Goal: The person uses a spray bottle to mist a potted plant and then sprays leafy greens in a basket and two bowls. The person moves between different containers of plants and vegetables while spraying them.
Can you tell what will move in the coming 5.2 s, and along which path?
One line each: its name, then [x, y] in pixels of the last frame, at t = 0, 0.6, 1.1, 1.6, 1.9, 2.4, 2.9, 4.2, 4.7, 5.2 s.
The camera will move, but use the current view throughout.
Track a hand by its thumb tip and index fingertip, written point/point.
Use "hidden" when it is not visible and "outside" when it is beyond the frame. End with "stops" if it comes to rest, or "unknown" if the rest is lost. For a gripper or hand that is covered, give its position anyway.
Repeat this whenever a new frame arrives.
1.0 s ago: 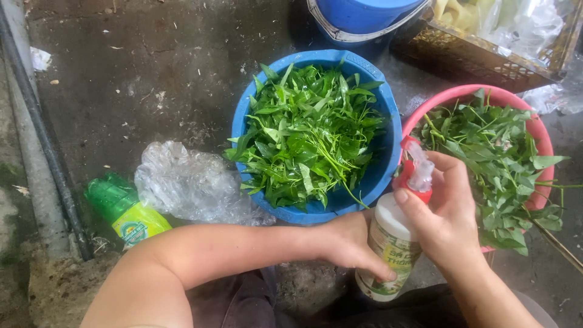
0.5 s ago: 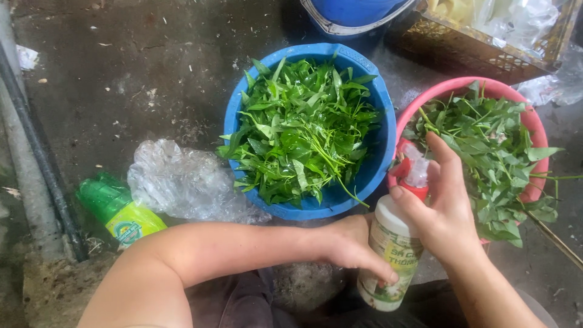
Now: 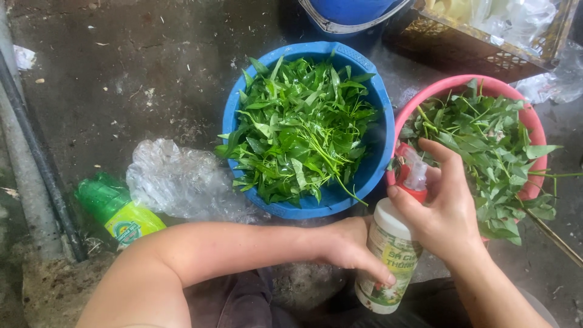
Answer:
white spray bottle with red trigger: [394, 243] [389, 239] [373, 244] [354, 245] [347, 241] [353, 212] [357, 206] [333, 221] [332, 221] [337, 217]
blue basin of leafy greens: [308, 130] [308, 130] [308, 130] [308, 130] [308, 130] [308, 130] [278, 83] [260, 78] stops
left hand: [384, 281]/[399, 249] [379, 276]/[392, 243] [376, 285]/[386, 243] [366, 284]/[369, 256] [359, 278]/[359, 248] [321, 234]/[327, 190] [213, 143]/[210, 147] [344, 259]/[344, 217] [343, 260]/[343, 219] [343, 259]/[346, 215]
right hand: [395, 196]/[427, 144] [391, 194]/[427, 139] [363, 213]/[378, 153] [336, 225]/[334, 165] [331, 224]/[330, 163] [344, 207]/[341, 145] [347, 202]/[343, 140] [319, 228]/[305, 194] [318, 231]/[304, 177] [325, 228]/[314, 188]

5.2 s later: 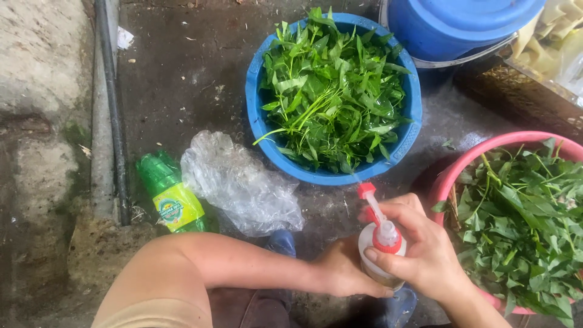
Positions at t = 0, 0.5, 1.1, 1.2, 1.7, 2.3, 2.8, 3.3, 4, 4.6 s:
white spray bottle with red trigger: [383, 250] [393, 246] [396, 242] [399, 241] [399, 238] [402, 234] [405, 234] [403, 239] [394, 249] [386, 261]
left hand: [382, 294]/[390, 250] [385, 292]/[396, 241] [388, 289]/[400, 237] [387, 286]/[401, 233] [387, 285]/[397, 231] [388, 281]/[392, 240] [387, 277]/[391, 233] [387, 283]/[389, 242] [382, 293]/[391, 257] [385, 303]/[391, 277]
right hand: [371, 258]/[367, 215] [382, 253]/[380, 208] [385, 246]/[387, 197] [387, 244]/[391, 208] [391, 238]/[397, 195] [406, 219]/[420, 167] [419, 213]/[434, 182] [418, 212]/[431, 183] [401, 219]/[408, 201] [377, 233]/[378, 198]

